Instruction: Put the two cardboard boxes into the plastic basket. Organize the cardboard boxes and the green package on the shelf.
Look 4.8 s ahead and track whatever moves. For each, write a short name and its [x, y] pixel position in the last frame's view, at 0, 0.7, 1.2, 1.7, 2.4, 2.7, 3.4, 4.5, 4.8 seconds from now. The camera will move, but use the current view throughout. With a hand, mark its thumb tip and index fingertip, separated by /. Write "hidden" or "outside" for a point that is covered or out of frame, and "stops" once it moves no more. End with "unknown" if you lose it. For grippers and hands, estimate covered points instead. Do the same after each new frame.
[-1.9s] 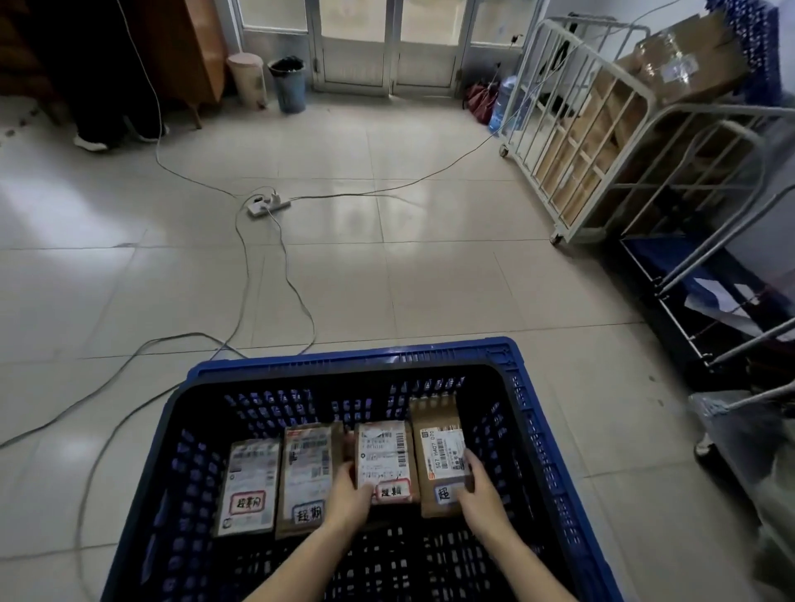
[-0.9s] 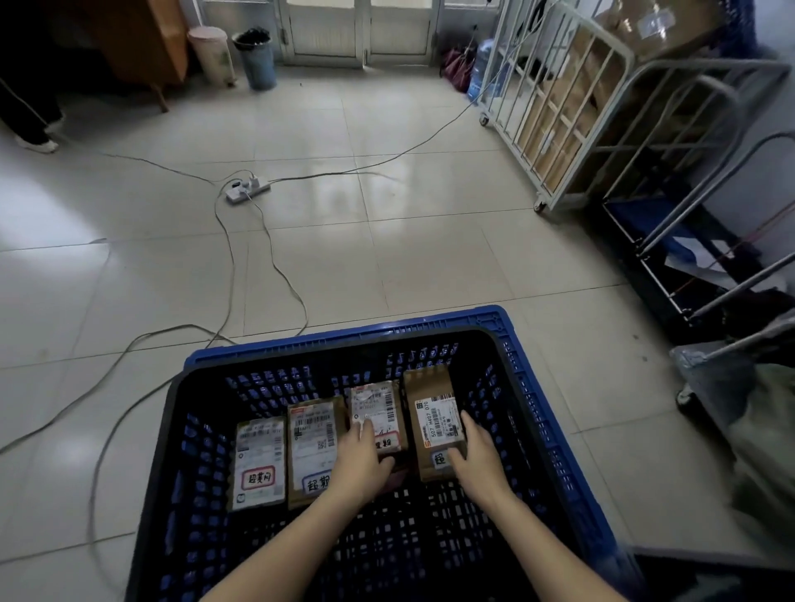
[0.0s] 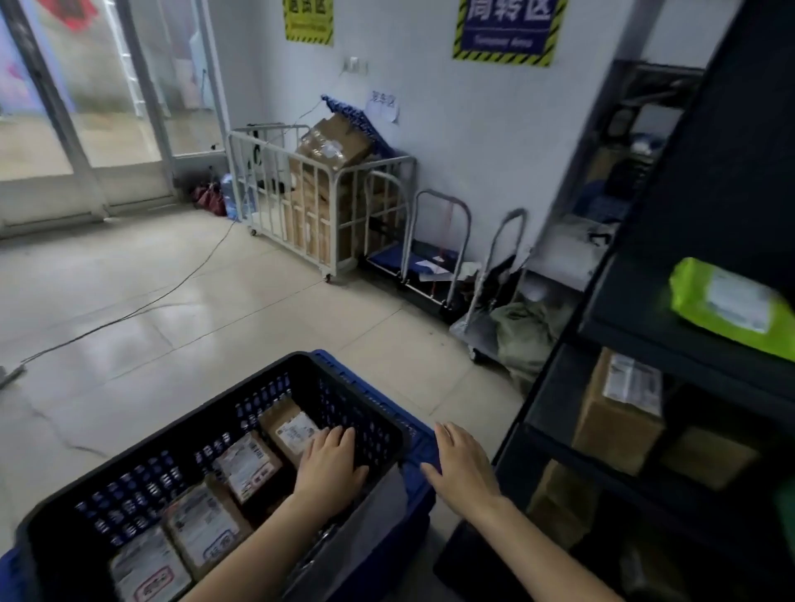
cardboard box with large label and red-framed sticker: [711, 453] [711, 453] [711, 453] [711, 453] [710, 454] [736, 481] [734, 489] [696, 456] [723, 488]
taped cardboard box with handwritten number on label: [621, 410] [621, 410] [621, 410] [621, 410] [621, 410] [621, 410] [621, 410] [614, 414] [630, 430]
left hand: [367, 459]/[351, 417] [596, 491]/[571, 439] [651, 499]/[619, 446] [632, 462]/[621, 416] [696, 486]/[682, 449] [705, 525]/[695, 506] [710, 495]/[679, 470] [610, 402]/[588, 392] [615, 453]/[592, 425]
right hand: [419, 454]/[435, 414] [704, 527]/[725, 484] [756, 548]/[776, 509] [703, 485]/[741, 468] [714, 501]/[727, 475] [762, 534]/[773, 501] [762, 529]/[763, 516] [724, 480]/[720, 476] [751, 536]/[750, 518]

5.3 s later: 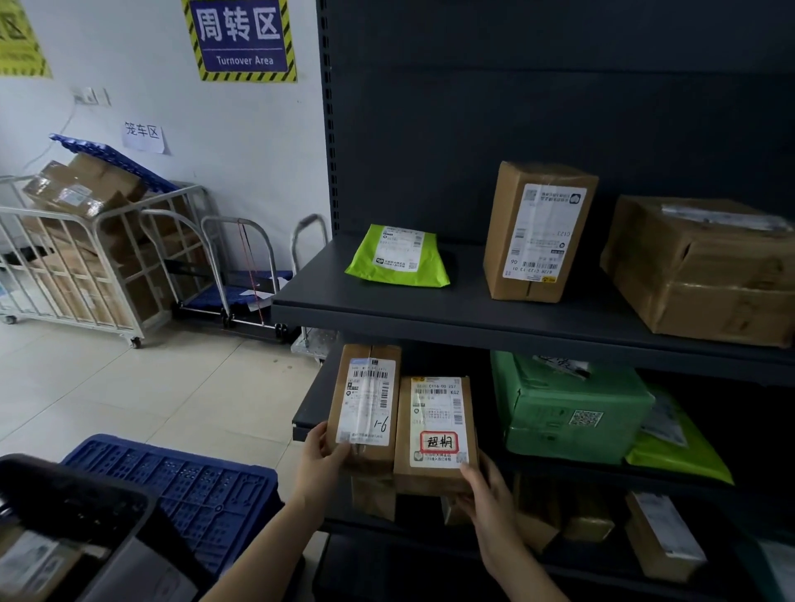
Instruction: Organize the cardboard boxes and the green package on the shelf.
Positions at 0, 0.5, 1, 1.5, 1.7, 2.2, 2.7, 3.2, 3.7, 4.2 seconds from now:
cardboard box with large label and red-framed sticker: [436, 433] [434, 399] [441, 411] [527, 490] [623, 519] [722, 534] [736, 460] [714, 458] [755, 529] [750, 520]
taped cardboard box with handwritten number on label: [366, 407] [371, 390] [365, 387] [359, 384] stops
large green cardboard box: [569, 408] [569, 408] [569, 408] [569, 408] [569, 408] [569, 408] [565, 411] [562, 420] [564, 430] [564, 430]
left hand: [350, 447]/[334, 425] [356, 403]/[341, 385] [354, 413]/[332, 390] [426, 442]/[392, 417] [513, 468]/[483, 454] [704, 545]/[650, 506] [542, 408]/[502, 394] [533, 396]/[516, 387] [539, 477]/[520, 451] [540, 466]/[517, 440]
right hand: [456, 464]/[464, 447] [453, 419]/[464, 411] [460, 434]/[473, 426] [574, 518]/[572, 498] [675, 555]/[666, 532] [775, 568]/[761, 549] [764, 470]/[750, 455] [743, 476]/[734, 459] [782, 551]/[782, 528] [784, 542]/[775, 516]

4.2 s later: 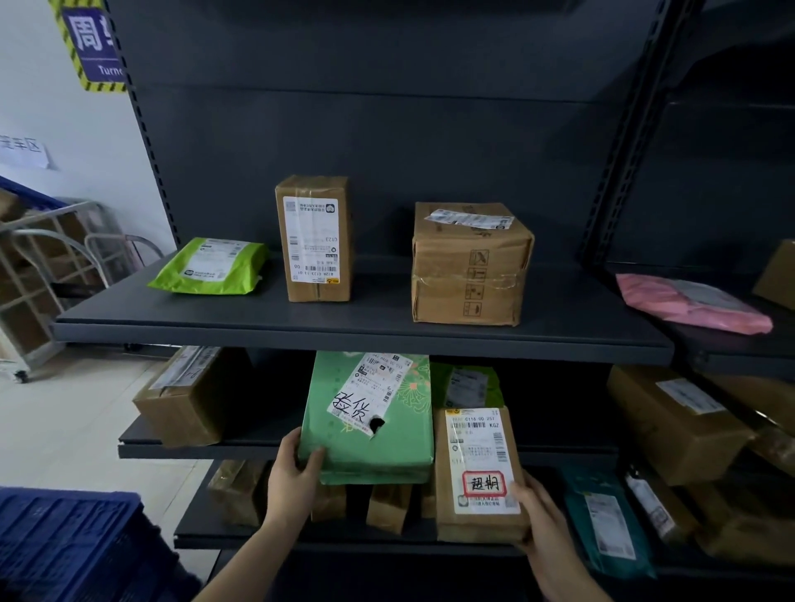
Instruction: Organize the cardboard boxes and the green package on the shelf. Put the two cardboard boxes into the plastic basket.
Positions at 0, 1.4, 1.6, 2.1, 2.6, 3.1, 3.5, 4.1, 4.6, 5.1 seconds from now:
cardboard box with large label and red-framed sticker: [479, 473] [575, 444] [559, 421] [578, 455] [596, 464] [604, 479] [552, 538] outside outside [241, 556]
lime green mailer bag: [467, 386] [486, 400] [480, 402] [491, 427] [494, 424] [488, 413] stops
left hand: [319, 451]/[307, 429] [478, 431]/[464, 400] [461, 414]/[450, 398] [480, 462]/[467, 436] [489, 461]/[475, 427] [534, 458]/[511, 436] [529, 547]/[503, 519] outside outside [221, 571]/[226, 555]
right hand: [504, 488]/[506, 467] [597, 444]/[594, 438] [580, 418]/[577, 415] [602, 459]/[596, 450] [621, 469]/[618, 459] [635, 486]/[623, 471] [586, 551]/[576, 524] outside [282, 570]/[292, 555] [248, 569]/[263, 561]

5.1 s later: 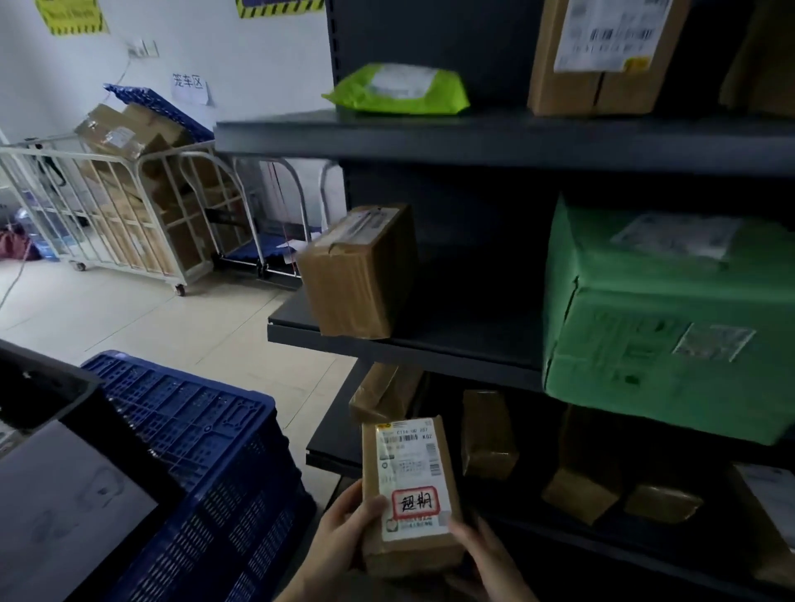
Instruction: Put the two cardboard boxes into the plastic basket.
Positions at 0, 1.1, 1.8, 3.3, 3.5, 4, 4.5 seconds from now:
cardboard box with large label and red-framed sticker: [410, 494] [430, 478] [417, 485] [318, 516] [251, 502] outside outside
wide cardboard box with red-framed sticker: [388, 393] [362, 439] [351, 451] [154, 496] [26, 507] outside outside
left hand: [389, 507]/[386, 486] [329, 456]/[328, 451] [315, 493]/[324, 465] outside/[48, 520] outside unknown
right hand: [425, 516]/[433, 508] [451, 493]/[460, 470] [438, 505]/[444, 481] [346, 588]/[406, 497] [291, 588]/[368, 469] outside/[73, 404] outside

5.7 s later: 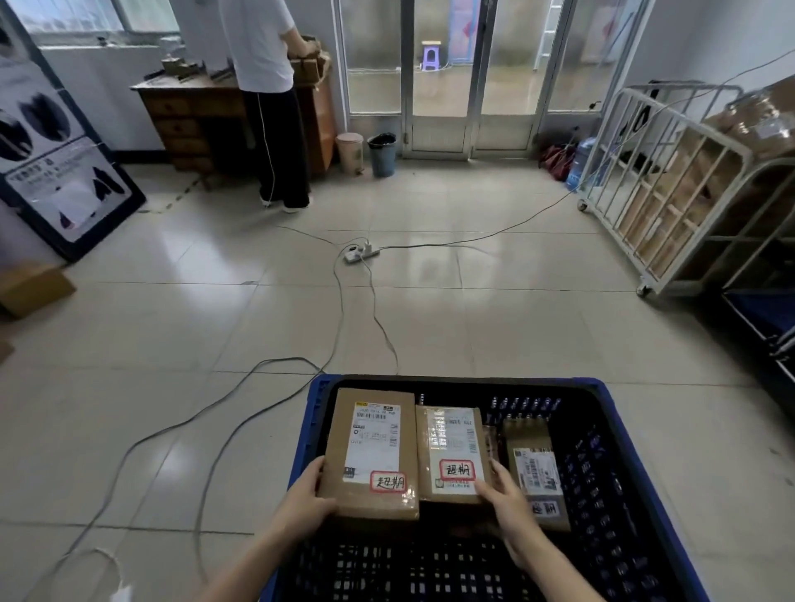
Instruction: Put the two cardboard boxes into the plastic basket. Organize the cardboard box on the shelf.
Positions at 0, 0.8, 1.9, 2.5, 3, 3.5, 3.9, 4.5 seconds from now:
wide cardboard box with red-framed sticker: [371, 453] [379, 467] [382, 462] [382, 462] [382, 462] hidden hidden hidden
left hand: [338, 507]/[329, 457] [366, 488]/[341, 464] [388, 514]/[377, 443] outside outside unknown
right hand: [475, 485]/[484, 460] [474, 466]/[484, 452] [488, 540]/[519, 490] outside unknown

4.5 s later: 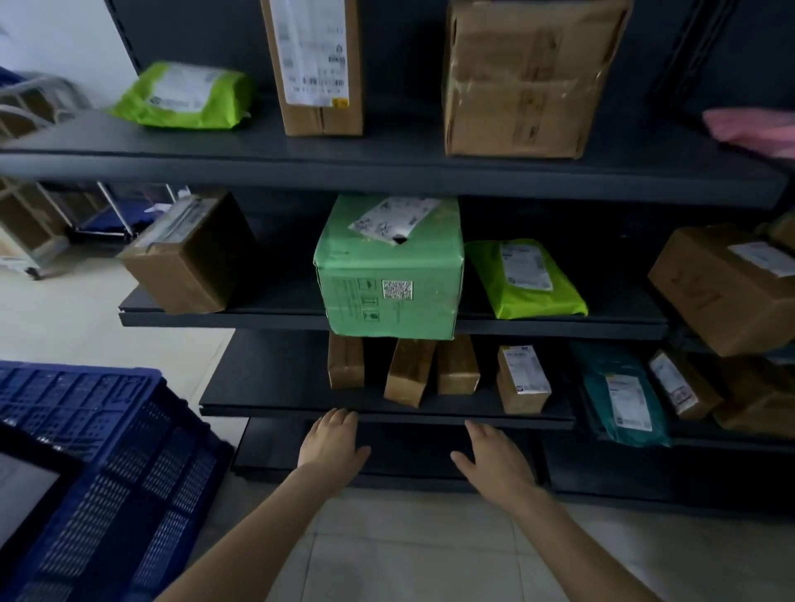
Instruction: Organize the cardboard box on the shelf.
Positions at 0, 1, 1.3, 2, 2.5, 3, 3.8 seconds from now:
small brown cardboard box with white label: [347, 361] [349, 355] [340, 360] [318, 384] [322, 385] [337, 384] [341, 383]
small taped cardboard box with scribbled label: [410, 371] [407, 371] [409, 380] [391, 385] [389, 385] stops
left hand: [369, 439]/[355, 403] [372, 361]/[337, 338] [359, 373]/[338, 358] [348, 429]/[341, 392] [315, 390]/[305, 386] [327, 389]/[318, 381] [335, 389]/[323, 379]
right hand: [451, 447]/[467, 413] [384, 369]/[412, 347] [393, 378]/[417, 358] [412, 381]/[419, 371] [367, 392]/[396, 363] [405, 370]/[415, 364] [405, 382]/[407, 376]

